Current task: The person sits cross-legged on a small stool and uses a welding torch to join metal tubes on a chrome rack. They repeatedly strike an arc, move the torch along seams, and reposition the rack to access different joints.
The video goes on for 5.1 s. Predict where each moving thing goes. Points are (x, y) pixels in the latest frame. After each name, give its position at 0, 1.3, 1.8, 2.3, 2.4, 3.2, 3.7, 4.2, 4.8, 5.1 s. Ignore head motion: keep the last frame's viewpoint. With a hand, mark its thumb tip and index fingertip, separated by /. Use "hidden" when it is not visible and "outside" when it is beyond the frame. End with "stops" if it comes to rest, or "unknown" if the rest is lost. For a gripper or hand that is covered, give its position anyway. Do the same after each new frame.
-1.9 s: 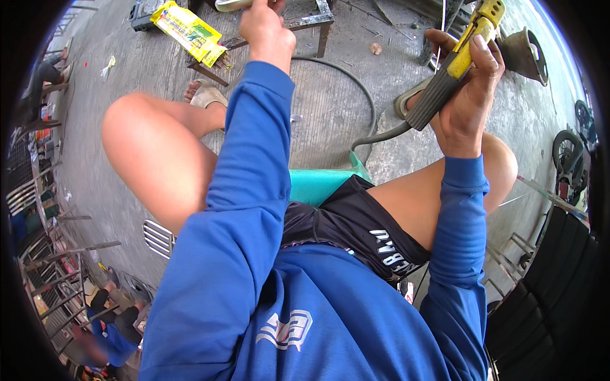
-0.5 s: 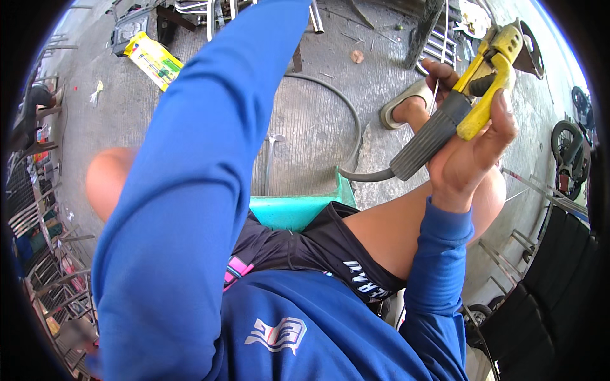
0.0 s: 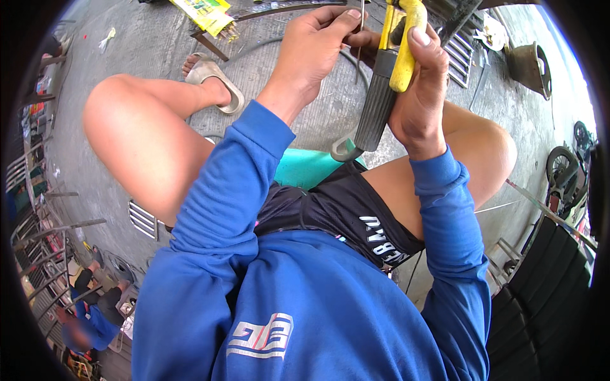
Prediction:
yellow electrode holder with grey handle: (389, 62) (358, 29) (349, 23) (346, 23) (349, 20) (349, 17) stops
thin metal welding rod: (362, 21) (258, 23) stops
left hand: (353, 10)/(366, 18) (254, 46)/(252, 40) (255, 45)/(255, 39) (257, 46)/(257, 40) (257, 45)/(257, 42) (258, 43)/(257, 37) (256, 43)/(253, 37) (255, 44)/(252, 45) stops
right hand: (420, 31)/(382, 11) (324, 64)/(372, 12) (319, 61)/(363, 17) (319, 64)/(358, 16) (318, 62)/(361, 16) (322, 54)/(362, 9) (319, 53)/(359, 5) (320, 52)/(356, 6) (316, 53)/(355, 11) (318, 50)/(356, 5)

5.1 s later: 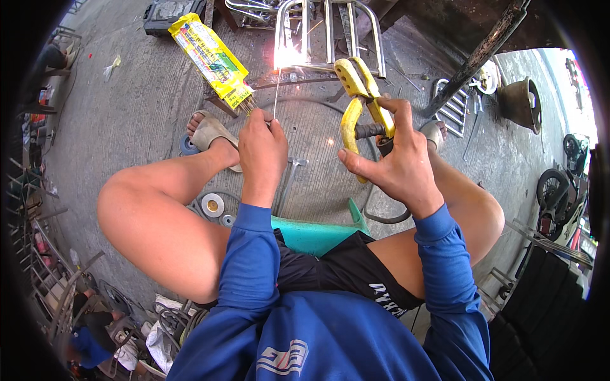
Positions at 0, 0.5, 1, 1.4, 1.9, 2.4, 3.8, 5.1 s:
right hand: (345, 154)/(382, 102) (342, 154)/(378, 102) (339, 154)/(377, 102) (342, 153)/(378, 101) (339, 151)/(376, 100) (339, 152)/(374, 100) (336, 152)/(367, 100) (338, 146)/(374, 93)

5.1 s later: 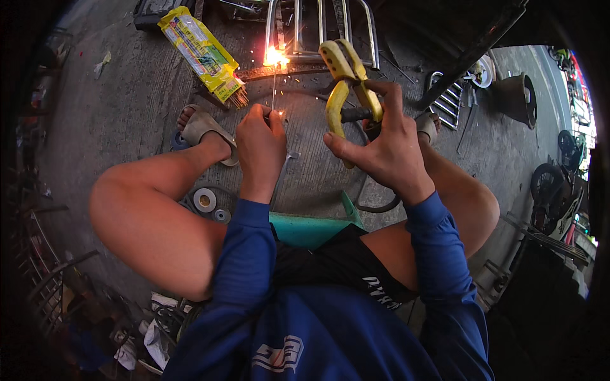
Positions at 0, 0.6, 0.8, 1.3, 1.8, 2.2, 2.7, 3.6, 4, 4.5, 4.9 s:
yellow electrode holder with grey handle: (358, 98) (377, 110) (370, 107) (356, 108) (354, 108) (348, 105) stops
left hand: (273, 112)/(271, 118) (279, 112)/(272, 116) (276, 111)/(271, 114) (278, 110)/(273, 113) (279, 112)/(273, 115) (278, 114)/(273, 118) (284, 121)/(278, 120) (279, 113)/(274, 117) stops
right hand: (330, 139)/(368, 85) (346, 138)/(390, 91) (339, 141)/(379, 94) (325, 144)/(365, 86) (322, 147)/(363, 88) (323, 145)/(358, 91) (321, 145)/(353, 91) (323, 142)/(358, 90) (323, 143)/(355, 93) (326, 140)/(361, 88) (324, 141)/(358, 89)

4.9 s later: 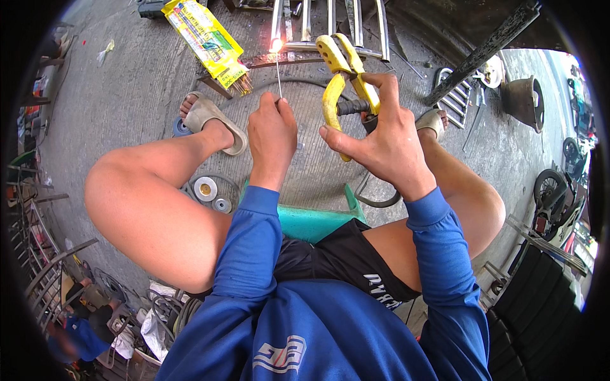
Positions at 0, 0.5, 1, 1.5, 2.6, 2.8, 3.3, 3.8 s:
yellow electrode holder with grey handle: (356, 91) (355, 91) (361, 88) (395, 85) (438, 128) (439, 127) (435, 123) (435, 122)
thin metal welding rod: (278, 76) (279, 79) (281, 77) (321, 76) (380, 100) (382, 100) (381, 135) (381, 116)
left hand: (284, 100)/(278, 107) (284, 100)/(281, 102) (286, 101)/(281, 104) (322, 108)/(316, 100) (383, 109)/(379, 106) (384, 108)/(382, 106) (386, 109)/(386, 104) (384, 111)/(382, 107)
right hand: (330, 132)/(368, 79) (323, 134)/(365, 80) (332, 129)/(373, 75) (358, 124)/(410, 78) (403, 152)/(447, 120) (404, 153)/(447, 120) (406, 148)/(442, 119) (406, 149)/(441, 118)

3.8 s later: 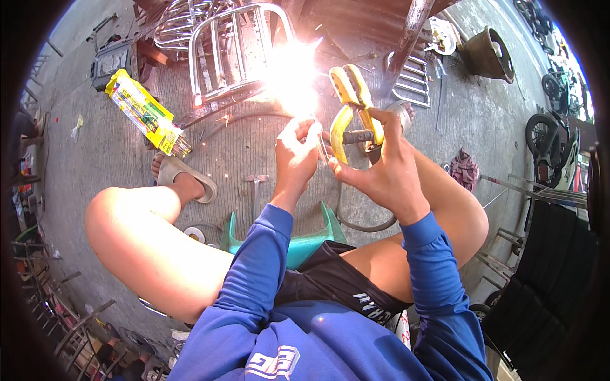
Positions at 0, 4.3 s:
thin metal welding rod: (317, 131) (301, 102)
left hand: (318, 126)/(318, 122) (306, 123)/(306, 127)

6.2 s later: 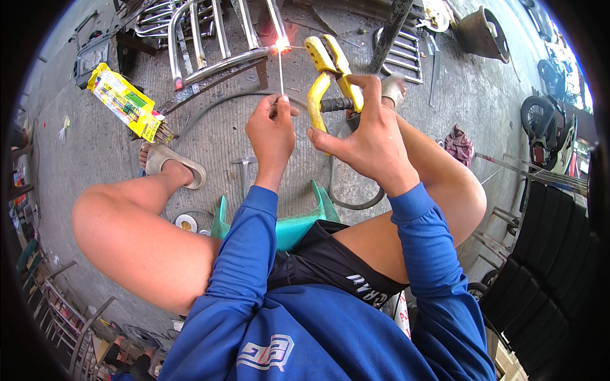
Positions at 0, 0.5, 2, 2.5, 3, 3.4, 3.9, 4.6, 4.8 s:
yellow electrode holder with grey handle: (340, 90) (339, 89) (370, 68) (447, 114) (443, 100) (440, 101) (424, 107) (400, 66) (394, 43)
thin metal welding rod: (281, 76) (281, 76) (261, 64) hidden hidden hidden hidden (276, 45) (288, 39)
chrome tube rack: (221, 34) (221, 34) (221, 34) (222, 52) (245, 38) (210, 46) (215, 70) (214, 59) (214, 59)
left hand: (286, 97)/(287, 100) (285, 100)/(284, 100) (271, 89)/(273, 87) (216, 9)/(203, 21) (253, 14)/(224, 7) (225, 30)/(206, 9) (214, 64)/(227, 29) (282, 45)/(284, 51) (295, 49)/(296, 49)
right hand: (315, 136)/(351, 81) (314, 133)/(349, 80) (329, 104)/(386, 64) (470, 69)/(454, 57) (460, 63)/(449, 49) (458, 58)/(449, 49) (433, 50)/(427, 33) (356, 64)/(393, 20) (347, 47)/(382, 9)

